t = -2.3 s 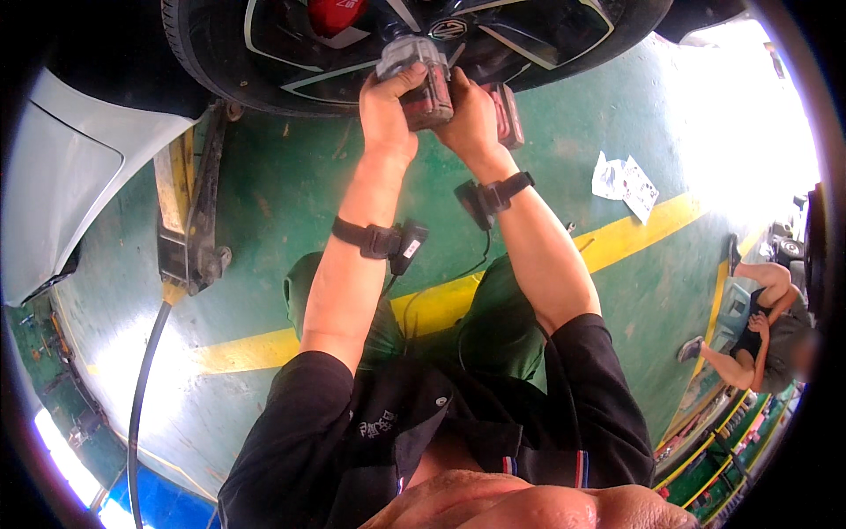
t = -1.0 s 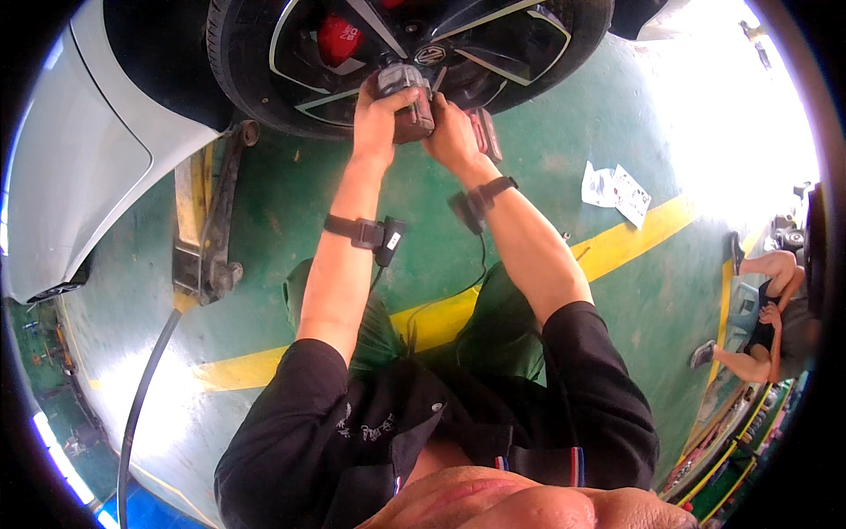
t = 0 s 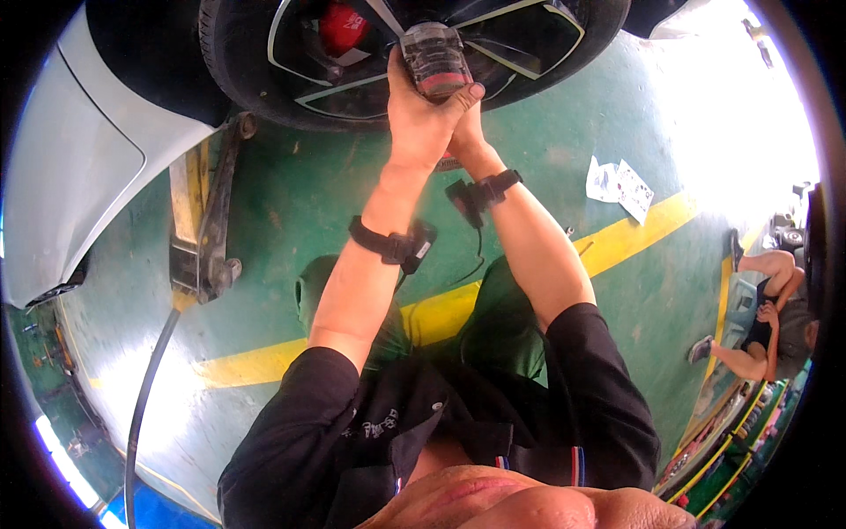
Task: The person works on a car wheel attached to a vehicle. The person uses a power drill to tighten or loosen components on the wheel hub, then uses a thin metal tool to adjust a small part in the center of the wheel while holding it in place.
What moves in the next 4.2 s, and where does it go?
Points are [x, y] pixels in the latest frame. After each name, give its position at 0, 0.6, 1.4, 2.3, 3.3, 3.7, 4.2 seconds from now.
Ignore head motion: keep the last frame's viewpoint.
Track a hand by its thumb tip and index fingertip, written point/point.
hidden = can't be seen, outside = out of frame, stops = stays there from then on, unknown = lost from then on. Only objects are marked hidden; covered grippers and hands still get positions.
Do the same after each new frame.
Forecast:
red and grey cordless impact wrench: [435, 62] [437, 69] [438, 68] [441, 67] [436, 77] [481, 92] [482, 69]
left hand: [481, 90]/[405, 43] [485, 88]/[409, 50] [487, 89]/[407, 46] [492, 95]/[410, 44] [429, 80]/[413, 47] [484, 97]/[462, 55] [514, 105]/[473, 46]
right hand: [424, 88]/[422, 66] [444, 83]/[433, 65] [439, 80]/[432, 59] [433, 97]/[432, 74] [421, 105]/[426, 75] [452, 116]/[463, 86] [457, 97]/[460, 74]

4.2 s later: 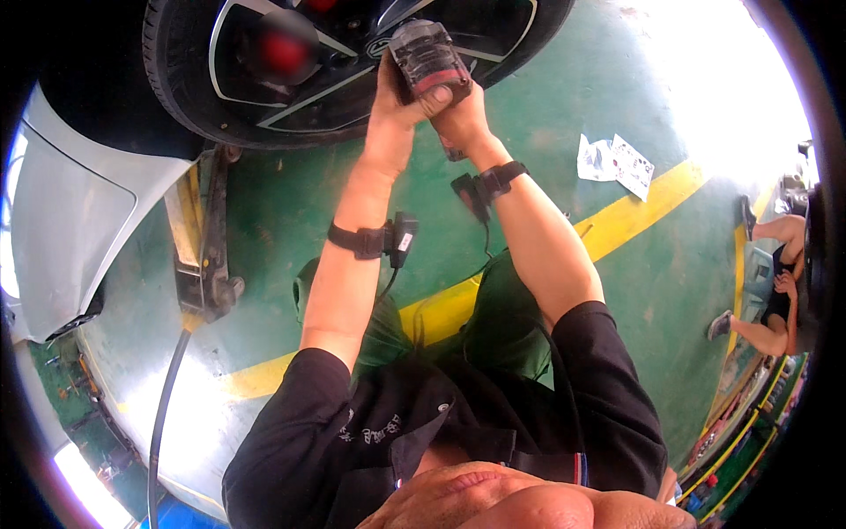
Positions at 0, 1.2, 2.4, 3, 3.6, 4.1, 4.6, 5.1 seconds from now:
red and grey cordless impact wrench: [430, 62] [427, 63] [421, 67] [432, 92] [433, 71] stops
left hand: [456, 95]/[413, 41] [477, 89]/[401, 51] [395, 60]/[415, 45] [430, 77]/[437, 70] [472, 85]/[417, 84] [457, 72]/[420, 81] [450, 71]/[415, 77] [447, 72]/[416, 77]
right hand: [414, 95]/[414, 71] [409, 88]/[414, 59] [424, 94]/[437, 71] [445, 113]/[453, 93] [442, 98]/[432, 93] [431, 100]/[436, 83] stops

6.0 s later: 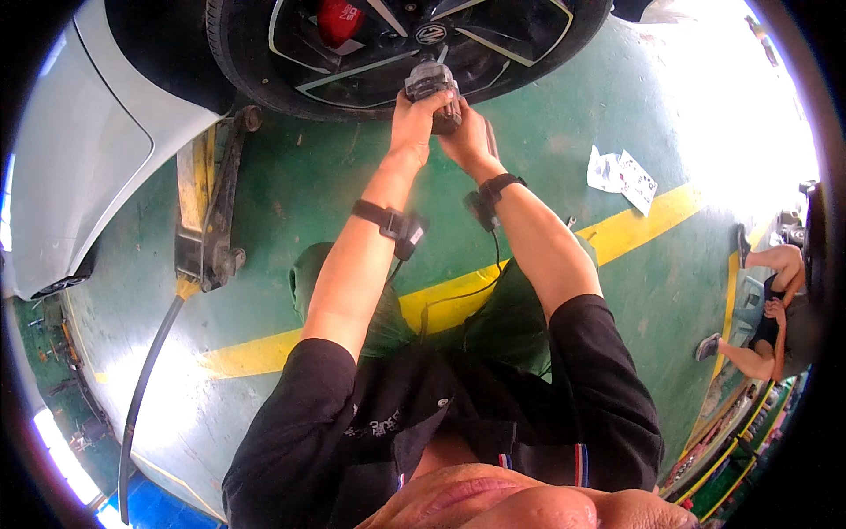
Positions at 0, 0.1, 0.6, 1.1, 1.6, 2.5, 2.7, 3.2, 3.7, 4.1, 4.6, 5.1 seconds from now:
red and grey cordless impact wrench: [434, 95] [430, 90] [429, 78] [429, 81] [428, 84] [427, 84] [429, 83] [434, 101] [412, 84] stops
left hand: [447, 96]/[438, 81] [438, 90]/[431, 77] [454, 84]/[421, 83] [453, 87]/[415, 82] [449, 84]/[417, 82] [446, 82]/[413, 72] [445, 83]/[414, 71] [437, 93]/[433, 75] [414, 77]/[408, 63] [413, 67]/[417, 63] [400, 66]/[407, 65] [386, 61]/[407, 63]
right hand: [435, 123]/[449, 105] [434, 115]/[451, 101] [414, 115]/[422, 101] [411, 121]/[419, 101] [420, 117]/[429, 98] [419, 115]/[429, 97] [420, 112]/[431, 95] [430, 125]/[437, 100] [412, 111]/[419, 86] [418, 96]/[428, 80] [393, 106]/[408, 81] [389, 109]/[405, 81]

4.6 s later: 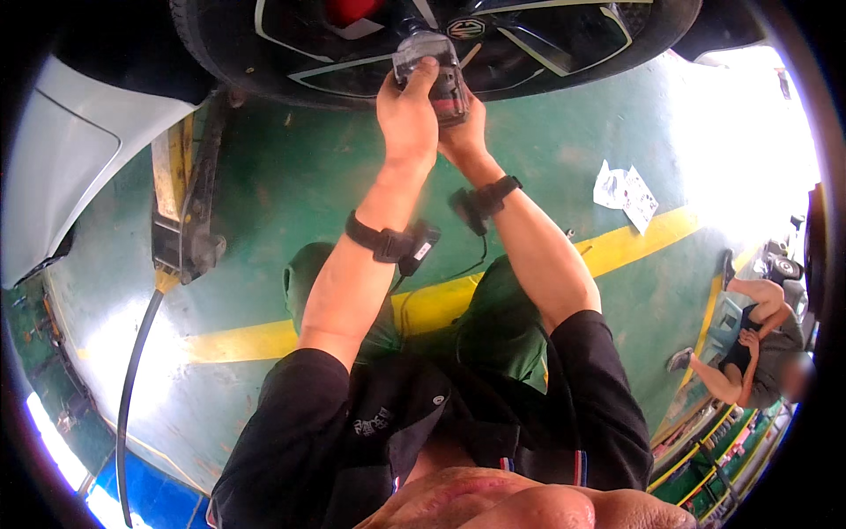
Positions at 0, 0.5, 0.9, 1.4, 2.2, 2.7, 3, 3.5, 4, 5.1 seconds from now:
red and grey cordless impact wrench: [434, 75] [436, 77] [435, 78] [426, 74] [462, 171] [479, 212] [480, 211] [475, 207] [478, 206] [488, 202]
red-handled flat screwdriver: hidden hidden hidden hidden [554, 378] [554, 378] [550, 370] [563, 340] [569, 298] [596, 256]
thin metal bit: [586, 250] [586, 250] [586, 250] [586, 250] [586, 250] [586, 250] [586, 250] [586, 250] [586, 250] [596, 232]
metal socket bit: hidden hidden hidden hidden hidden [565, 275] [565, 275] [565, 275] [564, 275] [597, 240]
left hand: [425, 61]/[431, 58] [409, 54]/[433, 57] [409, 52]/[431, 56] [410, 53]/[423, 55] [476, 135]/[477, 133] [502, 204]/[488, 171] [498, 205]/[482, 172] [494, 202]/[469, 161] [500, 205]/[469, 154] [509, 216]/[486, 160]
right hand: [407, 104]/[426, 73] [401, 106]/[424, 73] [401, 104]/[423, 71] [406, 103]/[426, 71] [499, 174]/[499, 146] [632, 276]/[630, 273] [539, 365]/[547, 356] [559, 324]/[563, 319] [555, 267]/[559, 270] [590, 228]/[583, 236]

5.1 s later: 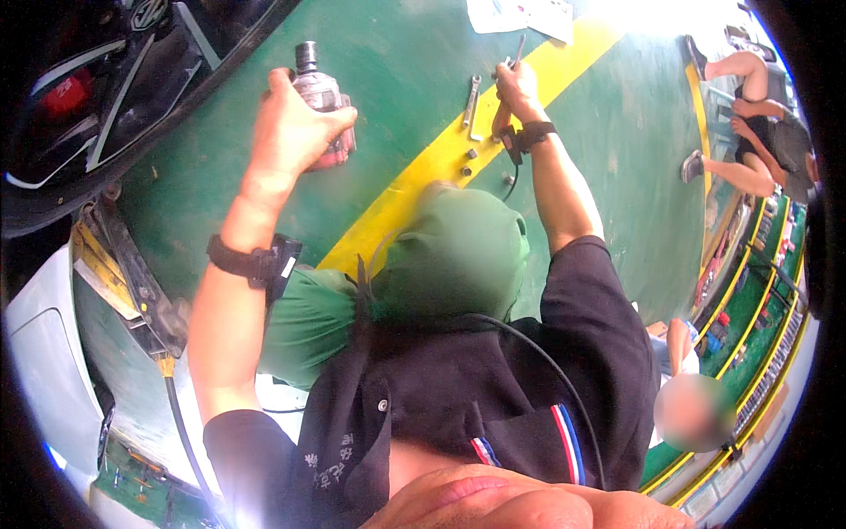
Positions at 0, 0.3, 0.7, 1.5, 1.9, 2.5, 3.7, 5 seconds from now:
red and grey cordless impact wrench: [321, 112] [311, 98] [323, 103] [298, 109] [175, 394] outside [431, 520] outside
red-handled flat screwdriver: [509, 90] outside hidden [393, 30] [648, 346] hidden hidden outside
metal socket bit: [501, 71] [462, 66] hidden outside hidden hidden hidden hidden
left hand: [352, 110]/[294, 76] [351, 97]/[290, 61] [363, 112]/[316, 80] [337, 137]/[296, 109] [258, 351]/[196, 309] outside [427, 515]/[435, 505] outside
right hand: [499, 65]/[498, 78] outside outside [389, 50]/[389, 57] [539, 136]/[538, 135] unknown

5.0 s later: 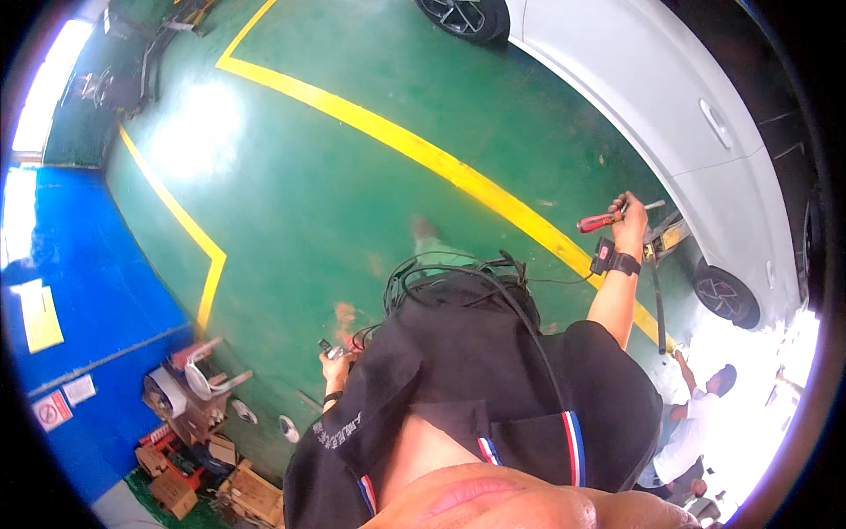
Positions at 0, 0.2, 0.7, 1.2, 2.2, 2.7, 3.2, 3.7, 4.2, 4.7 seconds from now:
red and grey cordless impact wrench: [334, 353] [319, 316] [276, 211] [300, 81] [455, 24] [462, 43] [456, 44] [527, 52] stops
red-handled flat screwdriver: [616, 217] [588, 162] [579, 150] [594, 180] [501, 83] [472, 88] [468, 83] [528, 60] [540, 60] [550, 72]
metal socket bit: hidden hidden hidden hidden [500, 72] [473, 78] [456, 75] [456, 75] hidden hidden
left hand: [351, 356]/[326, 350] [336, 320]/[319, 319] [295, 232]/[284, 235] [298, 119]/[283, 109] [432, 50]/[424, 40] [441, 52]/[435, 43] [438, 40]/[428, 27] [510, 71]/[510, 65] [527, 64]/[521, 61] [544, 81]/[540, 84]
right hand: [627, 195]/[625, 193] [593, 135]/[601, 128] [589, 128]/[598, 125] [611, 160]/[614, 160] [500, 73]/[500, 74] [470, 80]/[470, 80] [467, 75]/[464, 75] [533, 50]/[528, 51] [547, 58]/[544, 59] [558, 65]/[555, 64]

